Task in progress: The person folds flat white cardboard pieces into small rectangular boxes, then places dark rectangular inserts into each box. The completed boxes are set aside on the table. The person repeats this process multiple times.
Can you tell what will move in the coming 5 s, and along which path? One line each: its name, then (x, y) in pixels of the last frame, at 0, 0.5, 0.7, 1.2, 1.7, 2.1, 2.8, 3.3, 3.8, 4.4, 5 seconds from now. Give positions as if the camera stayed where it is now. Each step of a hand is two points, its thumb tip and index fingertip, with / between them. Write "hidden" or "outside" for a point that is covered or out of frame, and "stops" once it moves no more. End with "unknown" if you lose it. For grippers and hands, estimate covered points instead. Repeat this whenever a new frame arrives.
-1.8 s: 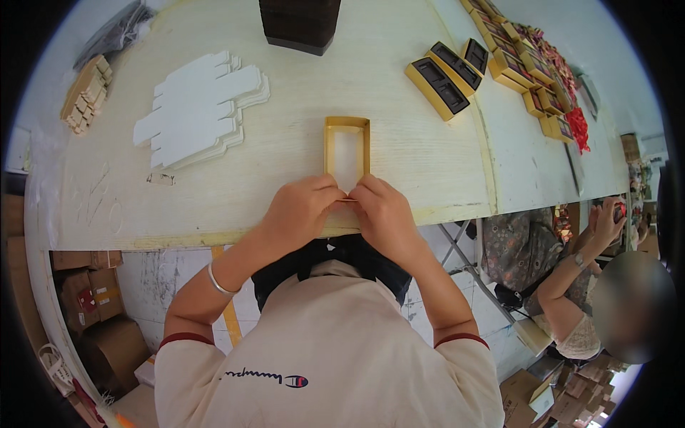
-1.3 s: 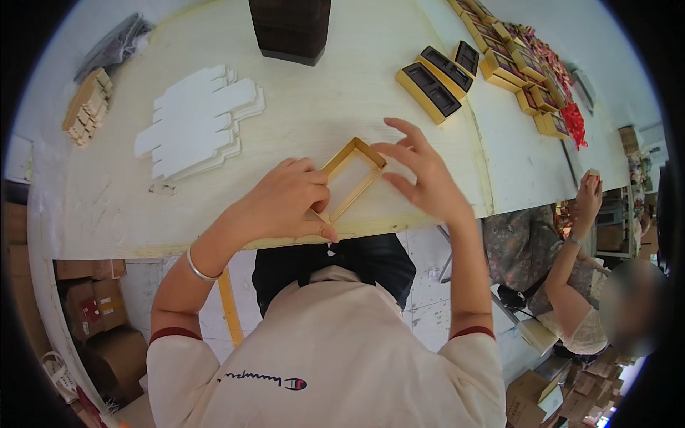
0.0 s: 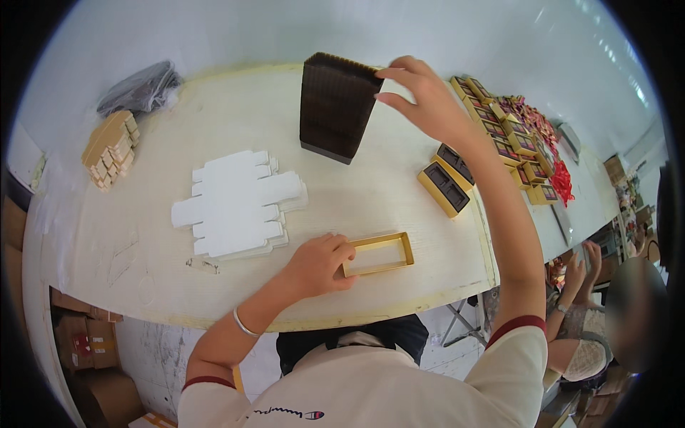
gold cardboard box: (375, 254) (375, 252) (379, 254) (391, 266) (377, 273) (374, 252) (375, 252) (441, 199) (449, 195) stops
dark brown plastic insert: (345, 64) (393, 46) (417, 221) (396, 258) (379, 270) (376, 249) (377, 248) (446, 193) (452, 191) stops
white and gold foldable cardboard box: (236, 201) (236, 201) (236, 201) (236, 201) (236, 201) (236, 201) (236, 201) (236, 201) (236, 201) (233, 201) (334, 242)
left hand: (351, 277)/(346, 259) (352, 275)/(355, 239) (353, 276)/(356, 231) (359, 281)/(370, 240) (355, 286)/(375, 234) (377, 285)/(385, 234) (357, 277)/(370, 225) (321, 397)/(362, 345) unknown
right hand: (383, 96)/(382, 82) (410, 70)/(414, 74) (453, 202)/(451, 211) (417, 263)/(417, 234) (407, 298)/(396, 275) (401, 275)/(390, 262) (385, 287)/(388, 254) (449, 222)/(458, 201) (274, 253)/(264, 221) (264, 241)/(259, 222) (376, 259)/(374, 252)

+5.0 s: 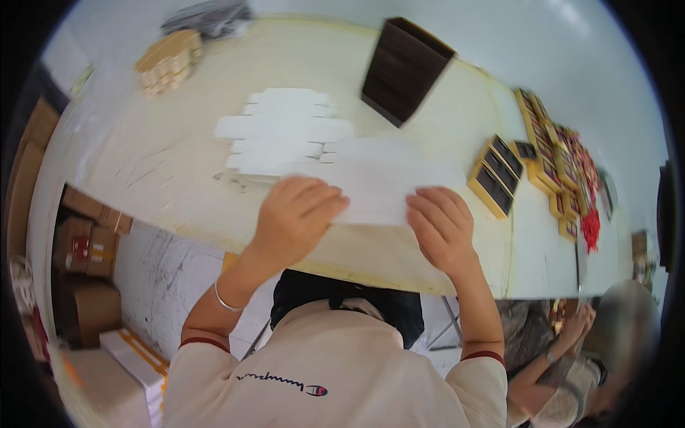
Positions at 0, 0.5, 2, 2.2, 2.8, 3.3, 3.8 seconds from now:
white and gold foldable cardboard box: (375, 187) (410, 216) (404, 237) (406, 231) (403, 215) (406, 215) (414, 215)
left hand: (330, 215)/(342, 201) (387, 244)/(398, 227) (388, 204)/(412, 192) (395, 208)/(415, 204) (393, 251)/(391, 244) (392, 254)/(394, 239) (397, 215)/(402, 203)
right hand: (409, 220)/(411, 210) (414, 260)/(420, 245) (419, 282)/(424, 267) (416, 250)/(422, 245) (415, 256)/(415, 244) (418, 252)/(416, 234) (421, 239)/(416, 236)

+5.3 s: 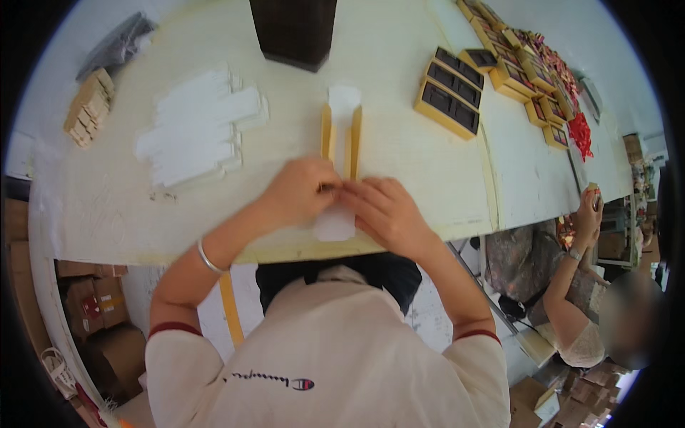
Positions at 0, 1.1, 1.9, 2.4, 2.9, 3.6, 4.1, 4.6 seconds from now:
white and gold foldable cardboard box: (339, 163) (344, 150) (342, 178) (336, 170) (330, 184) (328, 180) (335, 180) (317, 176)
left hand: (340, 192)/(337, 190) (333, 202)/(337, 190) (323, 226)/(329, 196) (341, 215)/(338, 204) (330, 227)/(330, 222) (330, 210)/(328, 201) (321, 225)/(319, 219) (310, 227)/(300, 208)
right hand: (361, 214)/(343, 190) (352, 207)/(347, 194) (384, 208)/(366, 185) (354, 210)/(355, 203) (366, 246)/(342, 223) (338, 230)/(340, 207) (342, 232)/(341, 223) (347, 156)/(328, 133)

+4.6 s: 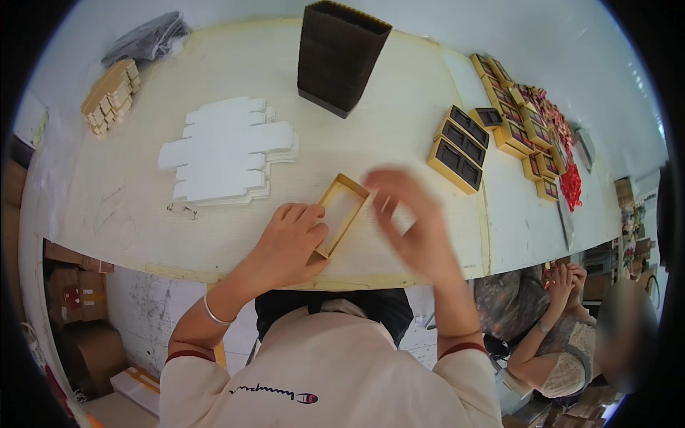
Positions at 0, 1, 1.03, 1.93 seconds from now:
white and gold foldable cardboard box: (337, 215) (344, 220) (344, 221) (353, 230)
dark brown plastic insert: (348, 16) (388, 234) (386, 237) (354, 226)
left hand: (325, 261)/(319, 243) (319, 248)/(332, 195) (322, 248)/(337, 194) (321, 236)/(355, 196)
right hand: (377, 204)/(365, 182) (418, 193)/(413, 206) (412, 207)/(408, 221) (379, 260)/(370, 223)

